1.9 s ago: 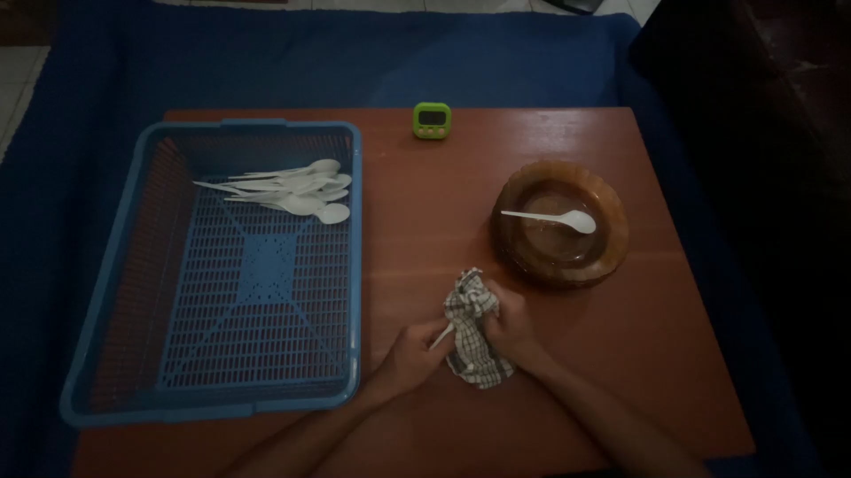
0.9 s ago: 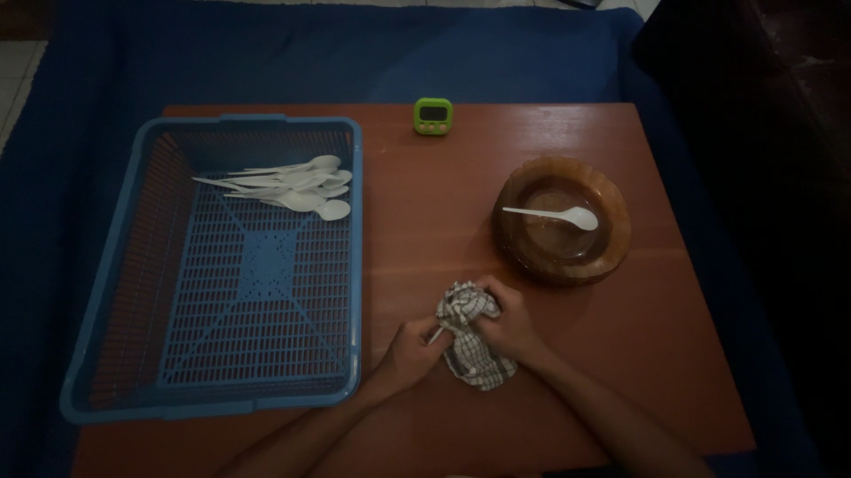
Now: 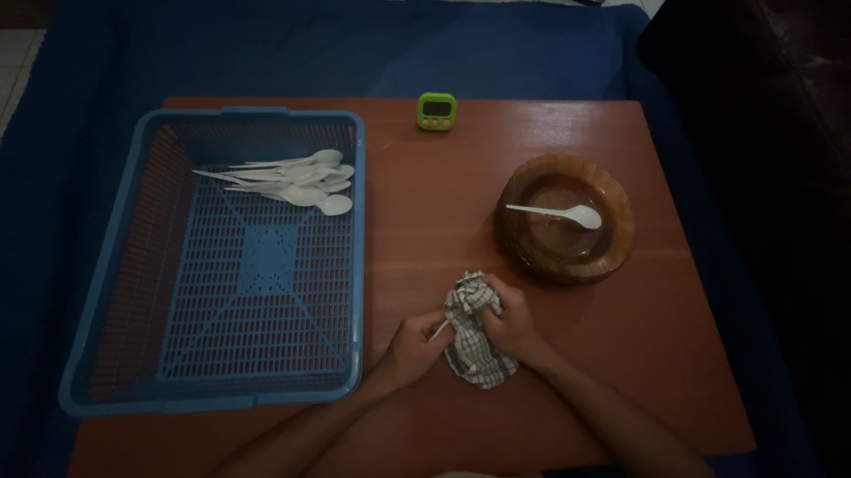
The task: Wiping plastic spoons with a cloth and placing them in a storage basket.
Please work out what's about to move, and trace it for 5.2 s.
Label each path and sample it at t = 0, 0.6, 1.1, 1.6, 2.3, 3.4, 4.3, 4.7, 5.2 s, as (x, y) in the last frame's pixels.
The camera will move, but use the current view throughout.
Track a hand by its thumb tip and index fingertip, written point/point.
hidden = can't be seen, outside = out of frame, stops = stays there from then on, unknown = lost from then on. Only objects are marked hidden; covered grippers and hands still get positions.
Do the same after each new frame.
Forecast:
checkered cloth: (475, 332) (476, 331) (477, 332) (473, 335) (474, 334) (483, 322) (477, 348) (480, 354) (480, 357)
white plastic spoon: (445, 324) hidden hidden hidden hidden (455, 325) (443, 338) stops
left hand: (455, 327)/(459, 341) (440, 312)/(459, 310) (445, 317)/(452, 291) (441, 327)/(455, 300) (445, 321)/(464, 314) (456, 339)/(462, 322) (446, 345)/(461, 337) (447, 354)/(458, 354) (444, 354)/(458, 354)
right hand: (479, 306)/(469, 290) (487, 305)/(473, 279) (473, 305)/(470, 288) (472, 319)/(472, 287) (470, 315)/(472, 279) (472, 303)/(481, 271) (461, 329)/(459, 299) (468, 341)/(468, 316) (463, 341)/(467, 317)

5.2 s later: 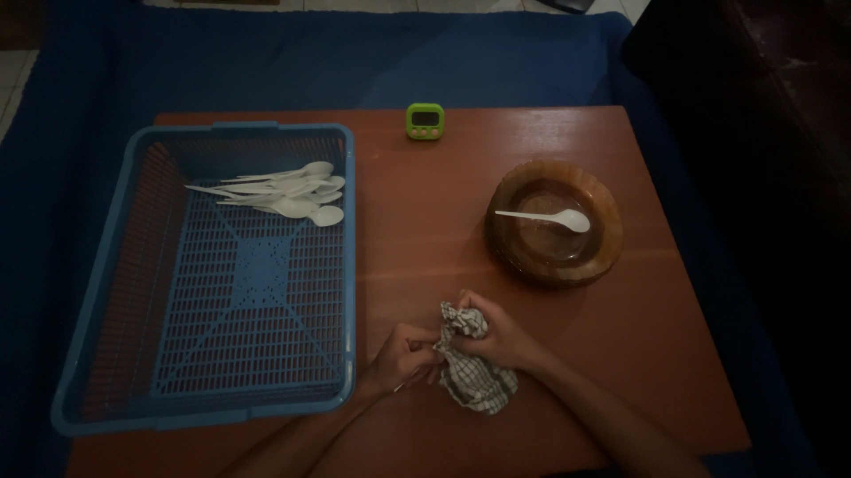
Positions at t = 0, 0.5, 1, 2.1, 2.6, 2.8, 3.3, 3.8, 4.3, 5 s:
checkered cloth: (472, 361) (472, 371) (469, 375) (472, 344) (476, 347) (474, 346) (475, 345) (474, 349) (466, 360) (463, 363)
white plastic spoon: (436, 348) (441, 353) (438, 353) (445, 347) (443, 345) (437, 337) (433, 343) (439, 314) (437, 301) (440, 290)
left hand: (437, 359)/(451, 359) (442, 365)/(455, 357) (441, 364)/(456, 358) (445, 365)/(456, 337) (434, 364)/(461, 341) (432, 350)/(448, 323) (426, 343)/(444, 322) (433, 353)/(451, 318) (441, 340)/(450, 351) (435, 335)/(442, 320)
right hand: (455, 346)/(459, 322) (460, 351)/(454, 310) (451, 359)/(444, 303) (472, 304)/(468, 320) (461, 332)/(460, 315) (459, 317)/(459, 312) (461, 312)/(462, 314) (476, 309)/(467, 312) (463, 318)/(462, 337) (456, 327)/(450, 326)

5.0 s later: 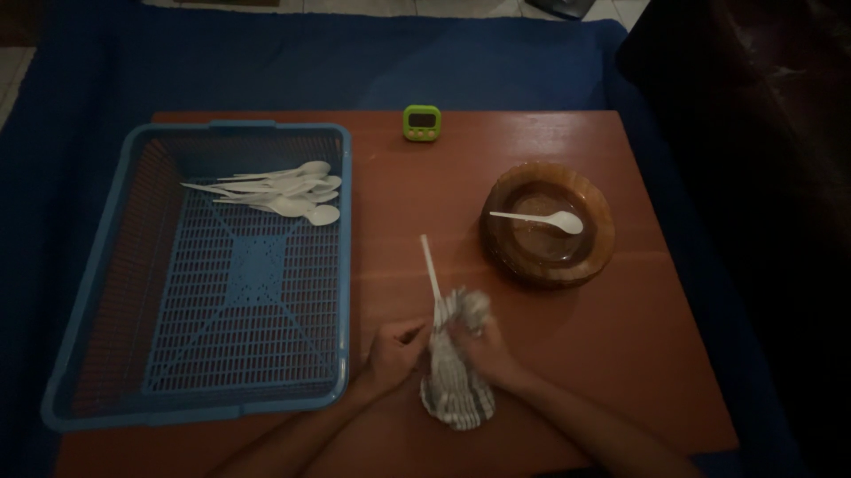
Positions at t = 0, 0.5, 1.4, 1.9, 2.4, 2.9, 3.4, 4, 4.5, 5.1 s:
checkered cloth: (457, 362) (466, 356) (460, 350) (459, 351) (459, 349) (460, 359) (460, 354) (461, 350) (461, 368) (463, 345)
left hand: (431, 333)/(437, 319) (433, 348)/(442, 355) (450, 331)/(449, 331) (456, 325)/(435, 343) (459, 323)/(433, 349) (438, 328)/(442, 322) (450, 330)/(441, 336) (445, 327)/(421, 364) (427, 321)/(425, 354) (440, 323)/(441, 330)
right hand: (451, 326)/(445, 325) (449, 331)/(452, 329) (450, 320)/(443, 311) (446, 322)/(448, 322) (453, 310)/(457, 334) (447, 322)/(454, 329) (454, 318)/(454, 326) (448, 315)/(449, 335) (441, 344)/(445, 329) (447, 308)/(463, 281)

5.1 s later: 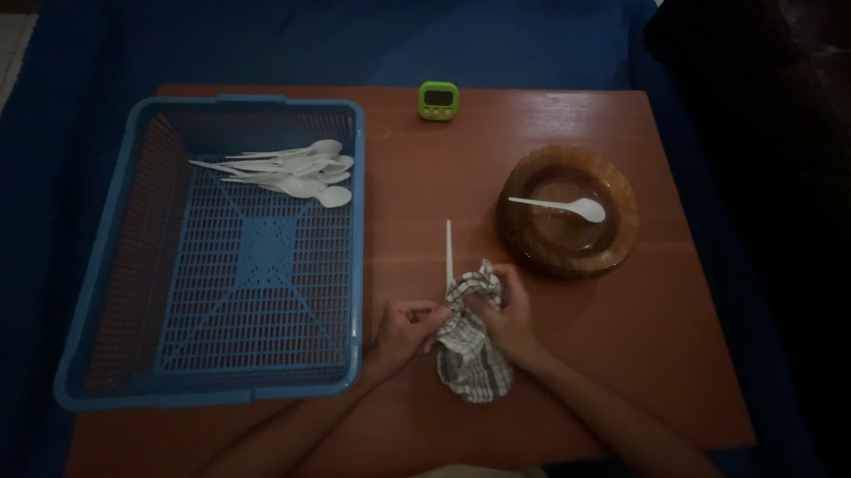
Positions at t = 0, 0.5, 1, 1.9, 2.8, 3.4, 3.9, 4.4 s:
checkered cloth: (472, 336) (467, 335) (464, 340) (468, 338) (469, 350) (472, 345) (471, 343) (469, 354)
white plastic spoon: (449, 270) (439, 263) (462, 268) (429, 272) (467, 279) stops
left hand: (449, 313)/(449, 319) (432, 296)/(446, 309) (447, 322)/(428, 336) (431, 312)/(427, 304) (449, 319)/(458, 293) (453, 322)/(460, 311) (448, 317)/(448, 334) (448, 316)/(456, 320)
right hand: (457, 297)/(473, 270) (459, 301)/(473, 293) (454, 310)/(457, 298) (473, 309)/(467, 296) (460, 308)/(462, 294) (472, 296)/(470, 286) (463, 300)/(463, 286) (457, 315)/(457, 303)

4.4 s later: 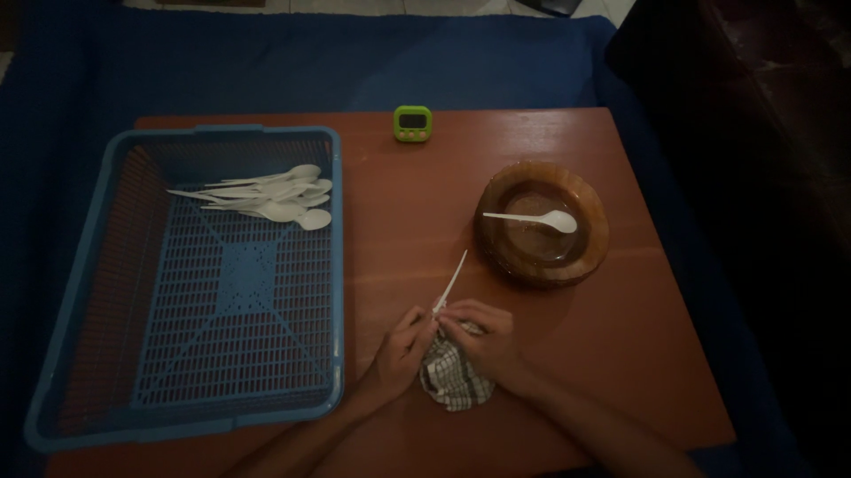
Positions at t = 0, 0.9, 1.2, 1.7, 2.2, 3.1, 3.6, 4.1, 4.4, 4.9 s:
checkered cloth: (455, 366) (456, 361) (456, 357) (461, 357) (455, 365) (462, 346) (455, 346) (457, 346) (458, 349) (459, 357)
white plastic spoon: (448, 288) (450, 292) (451, 292) (455, 293) (452, 293) (457, 319) (288, 226) (269, 186) (266, 203) (263, 235)
left hand: (433, 329)/(442, 334) (433, 331)/(432, 344) (438, 335)/(435, 348) (439, 337)/(440, 349) (436, 334)/(441, 338) (437, 355)/(449, 323) (266, 214)/(269, 189) (247, 205)/(272, 204) (254, 214)/(260, 213) (470, 205)/(489, 201)
right hand: (442, 328)/(441, 317) (447, 320)/(448, 306) (452, 315)/(455, 301) (458, 316)/(458, 300) (447, 325)/(447, 312) (454, 301)/(454, 289) (444, 299)/(444, 292) (445, 302)/(445, 292) (446, 303)/(445, 293) (443, 313)/(446, 309)

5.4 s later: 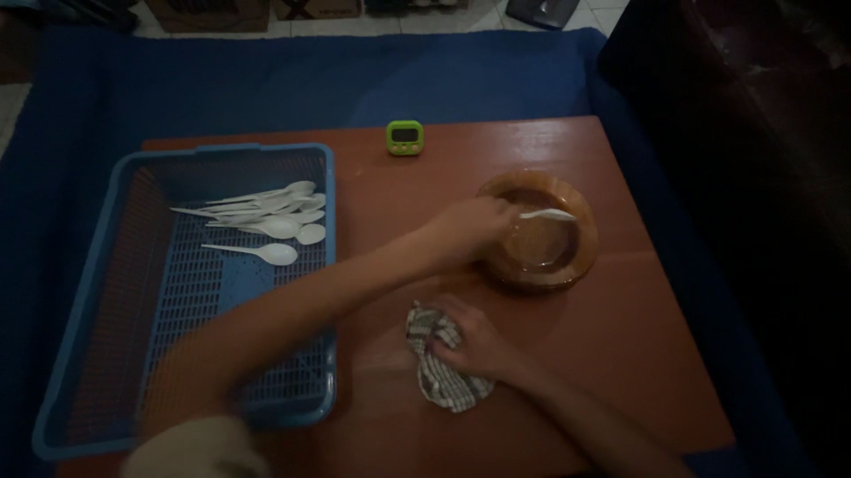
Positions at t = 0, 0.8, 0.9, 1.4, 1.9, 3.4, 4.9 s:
checkered cloth: (443, 362) (448, 342) (442, 347) (441, 355) (450, 337) (441, 353) (436, 366)
white plastic spoon: (535, 214) (423, 307) (423, 302) (422, 319) (427, 329) (428, 325) (418, 319)
left hand: (489, 231)/(513, 211) (422, 343)/(418, 313) (419, 344)/(413, 310) (420, 350)/(429, 352) (425, 352)/(429, 320) (422, 354)/(437, 348) (414, 351)/(429, 341)
right hand: (426, 337)/(422, 305) (443, 318)/(442, 294) (435, 331)/(425, 310) (435, 340)/(422, 316) (451, 314)/(445, 293) (443, 338)/(430, 315) (431, 344)/(420, 321)

